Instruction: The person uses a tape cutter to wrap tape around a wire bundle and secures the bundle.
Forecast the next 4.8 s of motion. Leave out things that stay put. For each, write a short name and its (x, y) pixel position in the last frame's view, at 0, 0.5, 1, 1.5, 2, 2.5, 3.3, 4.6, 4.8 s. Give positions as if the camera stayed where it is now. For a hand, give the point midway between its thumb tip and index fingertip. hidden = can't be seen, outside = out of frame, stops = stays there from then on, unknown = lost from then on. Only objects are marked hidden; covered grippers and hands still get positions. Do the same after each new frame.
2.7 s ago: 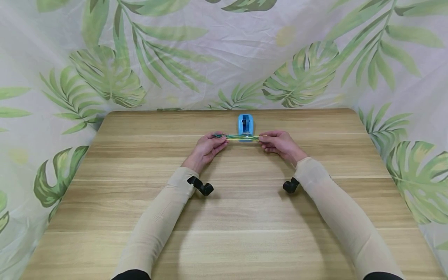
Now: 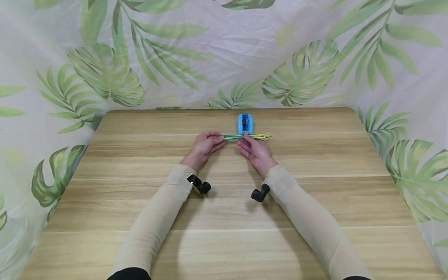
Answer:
green and yellow wire bundle: (243, 137) (244, 137) (245, 137) (245, 137) (245, 137) (245, 138) (243, 142) (241, 146) (240, 148)
left hand: (215, 136) (221, 125) (236, 123) (235, 123) (235, 123) (235, 123) (222, 130) (221, 146) (223, 147)
right hand: (236, 135) (236, 135) (236, 135) (237, 135) (237, 135) (237, 137) (236, 140) (237, 151) (237, 149)

